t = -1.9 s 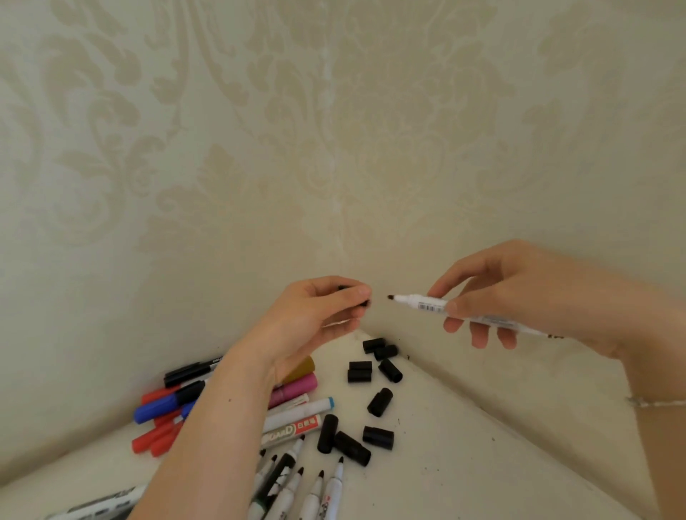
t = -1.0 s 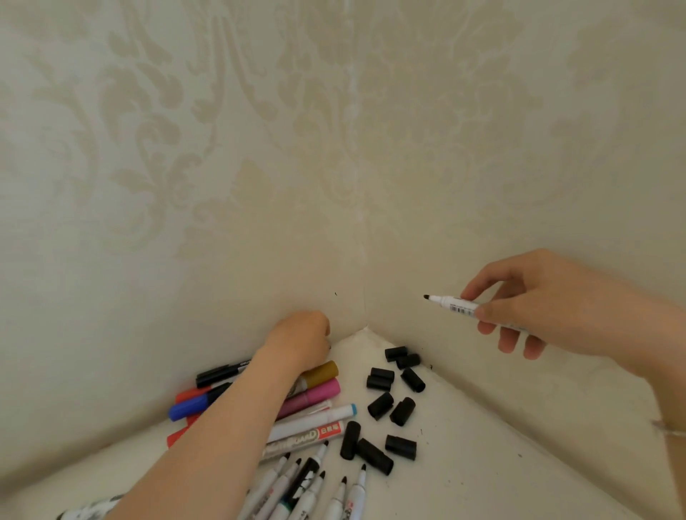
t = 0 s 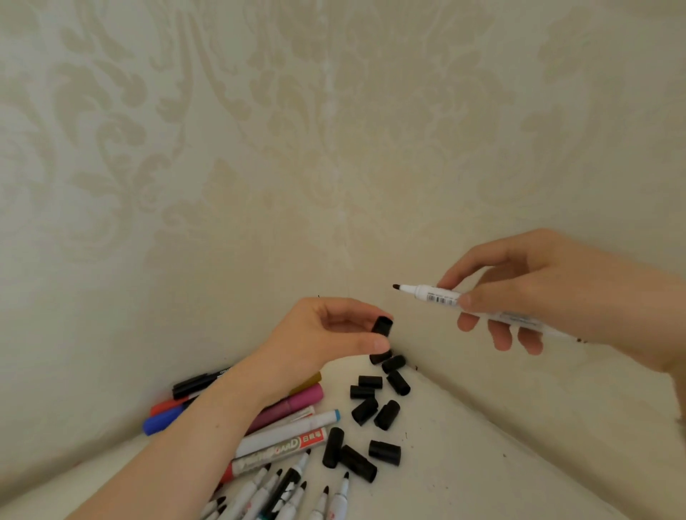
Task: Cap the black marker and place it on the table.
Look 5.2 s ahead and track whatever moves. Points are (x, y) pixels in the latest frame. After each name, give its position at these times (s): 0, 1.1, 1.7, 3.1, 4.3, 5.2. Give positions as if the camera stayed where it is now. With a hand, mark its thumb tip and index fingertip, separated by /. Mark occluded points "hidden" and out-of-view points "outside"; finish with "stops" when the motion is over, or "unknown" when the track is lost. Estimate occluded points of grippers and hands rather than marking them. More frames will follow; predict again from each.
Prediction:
white marker with black band: (488, 312) (411, 318) (392, 303) hidden hidden outside
white marker with red print: (340, 501) (340, 501) (340, 501) (340, 501) (443, 397) (422, 409)
black marker cap: (382, 327) (343, 296) (342, 284) (460, 431) hidden hidden
black marker cap: (333, 447) (333, 447) (333, 447) (333, 447) (331, 457) (329, 430)
left hand: (387, 349)/(392, 323) (392, 283)/(387, 311) (398, 252)/(362, 299) (326, 495)/(320, 491) (347, 459)/(334, 434) (338, 425)/(358, 413)
right hand: (459, 301)/(439, 301) (393, 322)/(380, 316) (382, 308)/(379, 308) (482, 469)/(473, 441) (414, 426)/(406, 421) (375, 450)/(354, 436)

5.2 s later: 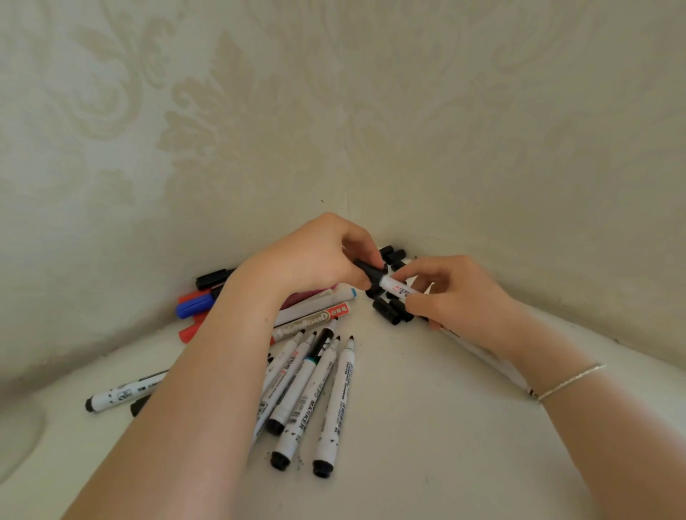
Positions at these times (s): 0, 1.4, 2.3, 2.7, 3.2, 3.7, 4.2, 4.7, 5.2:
white marker with red print: (418, 300) (437, 266) (433, 267) (424, 281) (423, 275) (421, 271) (447, 259) (446, 258) (427, 273)
black marker cap: (370, 271) (357, 325) stops
black marker cap: (386, 311) (389, 310) (379, 263) (374, 263) (382, 248) (380, 230) (368, 233) (355, 235) (343, 238)
black marker cap: (401, 310) (401, 310) (401, 310) (401, 310) (401, 310) (401, 310) (401, 310) (406, 300) (380, 242)
left hand: (366, 285)/(385, 271) (380, 314)/(383, 303) (380, 273)/(390, 261) (375, 272)/(388, 258) (378, 240)/(387, 234) (400, 239)/(400, 223) (399, 282)/(401, 294) (412, 303)/(393, 303) (380, 251)/(390, 231)
right hand: (401, 298)/(385, 285) (432, 267)/(435, 262) (430, 271)/(430, 264) (419, 284)/(419, 278) (406, 273)/(408, 266) (406, 265)/(408, 261) (437, 257)/(444, 253) (435, 258)/(441, 253) (417, 276)/(422, 269)

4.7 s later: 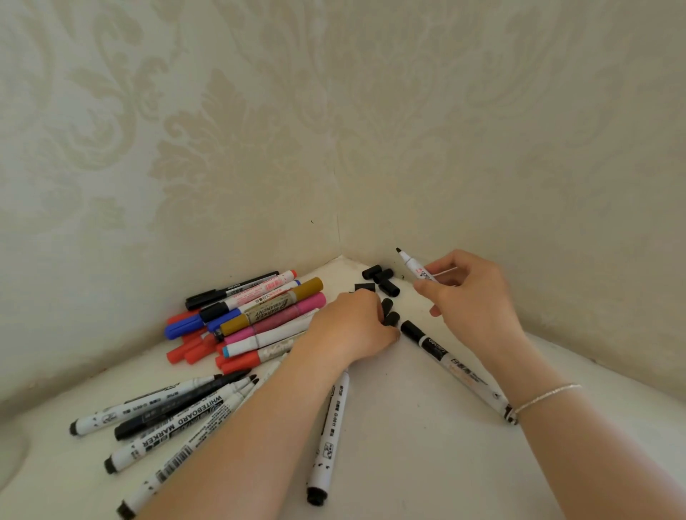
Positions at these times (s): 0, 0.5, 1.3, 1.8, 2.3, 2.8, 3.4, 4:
white marker with red print: (429, 280) (409, 294) (409, 291) (416, 279) (434, 298) (470, 355) (465, 354) hidden
white marker with black tip: (330, 431) (330, 431) (330, 431) (330, 431) (330, 431) (330, 431) (330, 431) (395, 317)
black marker cap: (339, 259) (328, 261) (333, 255) (364, 260) (353, 257) (340, 254) (324, 249) (330, 255)
black marker cap: (390, 321) (363, 265) (372, 267) (385, 245) (382, 249) (424, 313) (418, 314) hidden
left hand: (397, 324)/(379, 323) (364, 273)/(373, 254) (369, 256)/(377, 250) (392, 247)/(396, 233) (394, 252)/(395, 242) (350, 282)/(371, 284) (335, 250)/(354, 253) (344, 258)/(337, 247)
right hand: (416, 280)/(422, 276) (399, 298)/(404, 292) (391, 289)/(394, 284) (403, 276)/(400, 276) (405, 278)/(399, 278) (436, 317)/(444, 321) (305, 367)/(331, 347) (381, 278)/(380, 277)

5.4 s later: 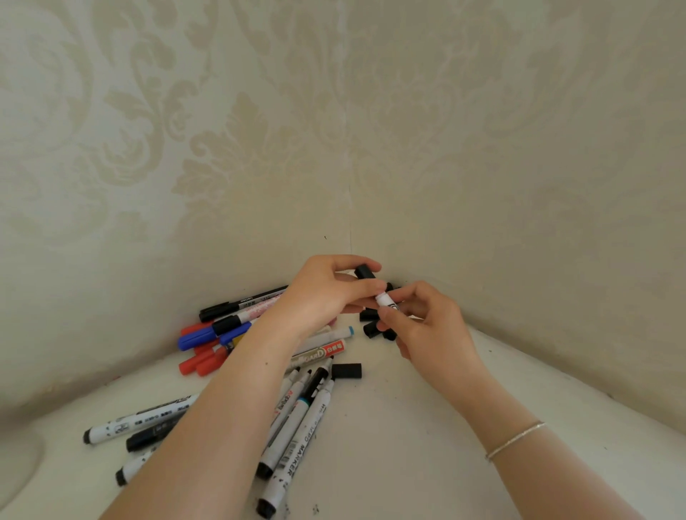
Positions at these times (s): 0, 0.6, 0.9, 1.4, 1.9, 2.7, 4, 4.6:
white marker with black tip: (399, 319) (418, 336) (416, 337) (396, 329) (398, 321) (440, 317) (423, 311) (410, 329)
black marker cap: (392, 330) (392, 330) (392, 330) (392, 330) (392, 330) (392, 330) (376, 317) (371, 300)
black marker cap: (346, 371) (346, 371) (345, 370) (357, 288) (371, 285) (374, 348) (345, 365) (345, 365)
black marker cap: (366, 274) (349, 278) (340, 280) (326, 282) hidden hidden hidden (347, 286)
left hand: (386, 284)/(386, 272) (354, 324)/(350, 336) (356, 379)/(361, 365) (362, 294)/(364, 280) (366, 284)/(377, 271) (383, 350)/(389, 344) (378, 317)/(379, 296) (375, 316)/(391, 299)
right hand: (383, 303)/(385, 305) (401, 305)/(401, 307) (396, 304)/(398, 304) (383, 311)/(370, 299) (380, 309)/(390, 308) (426, 303)/(434, 294) (414, 318)/(417, 306) (398, 332)/(397, 321)

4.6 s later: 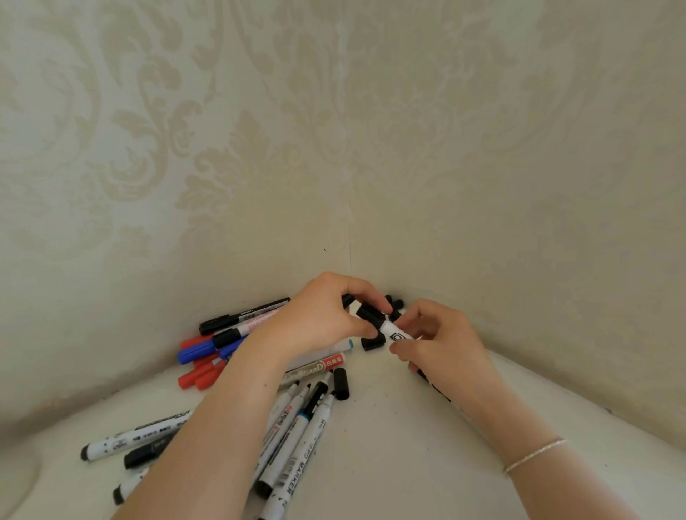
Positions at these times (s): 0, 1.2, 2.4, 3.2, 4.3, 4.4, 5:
white marker with black tip: (409, 345) (472, 351) (454, 354) stops
white marker with black lettering: (300, 459) (300, 459) (285, 326) (288, 324) (284, 325) (283, 325) (297, 308)
black marker cap: (371, 315) (450, 331) (439, 338) stops
black marker cap: (373, 342) (373, 342) (353, 261) (348, 274) (337, 259) (337, 260) (332, 258)
left hand: (375, 330)/(391, 313) (324, 342)/(324, 355) (331, 294)/(323, 304) (333, 288)/(327, 298) (330, 284)/(324, 294) (329, 282)/(322, 295) (339, 263)/(340, 290)
right hand: (398, 347)/(397, 336) (465, 350)/(467, 345) (355, 259)/(344, 259) (347, 270)/(342, 266) (346, 261)/(332, 248) (345, 263)/(332, 250) (339, 248)/(332, 249)

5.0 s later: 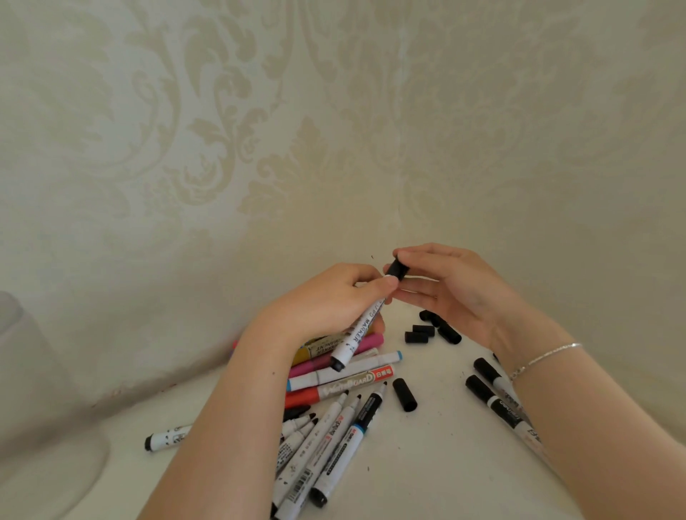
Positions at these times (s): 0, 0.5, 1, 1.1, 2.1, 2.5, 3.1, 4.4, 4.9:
white marker with black lettering: (364, 321) (361, 318) (454, 378) (470, 400) (510, 438) stops
black and white marker with colored stripe: (349, 446) (349, 446) (349, 446) (349, 446) (366, 430) (365, 390) (363, 379) (367, 358) (343, 318)
black marker cap: (398, 269) (401, 261) (434, 323) (441, 339) (458, 384) stops
black marker cap: (416, 338) (416, 338) (416, 338) (416, 338) (417, 346) (413, 309) (402, 300) (387, 291) (394, 278)
left hand: (398, 274)/(396, 302) (404, 260)/(404, 287) (406, 350)/(380, 361) (383, 381)/(357, 377) (392, 391)/(367, 394) (371, 354)/(377, 358) (373, 347)/(387, 345) (376, 327)/(388, 330) (393, 277)/(391, 296)
right hand: (398, 258)/(388, 258) (403, 249)/(394, 252) (419, 310)/(419, 311) (425, 334)/(427, 330) (421, 343)/(418, 340) (412, 315)/(409, 306) (399, 300)/(390, 302) (383, 292)/(385, 282) (394, 280)/(397, 273)

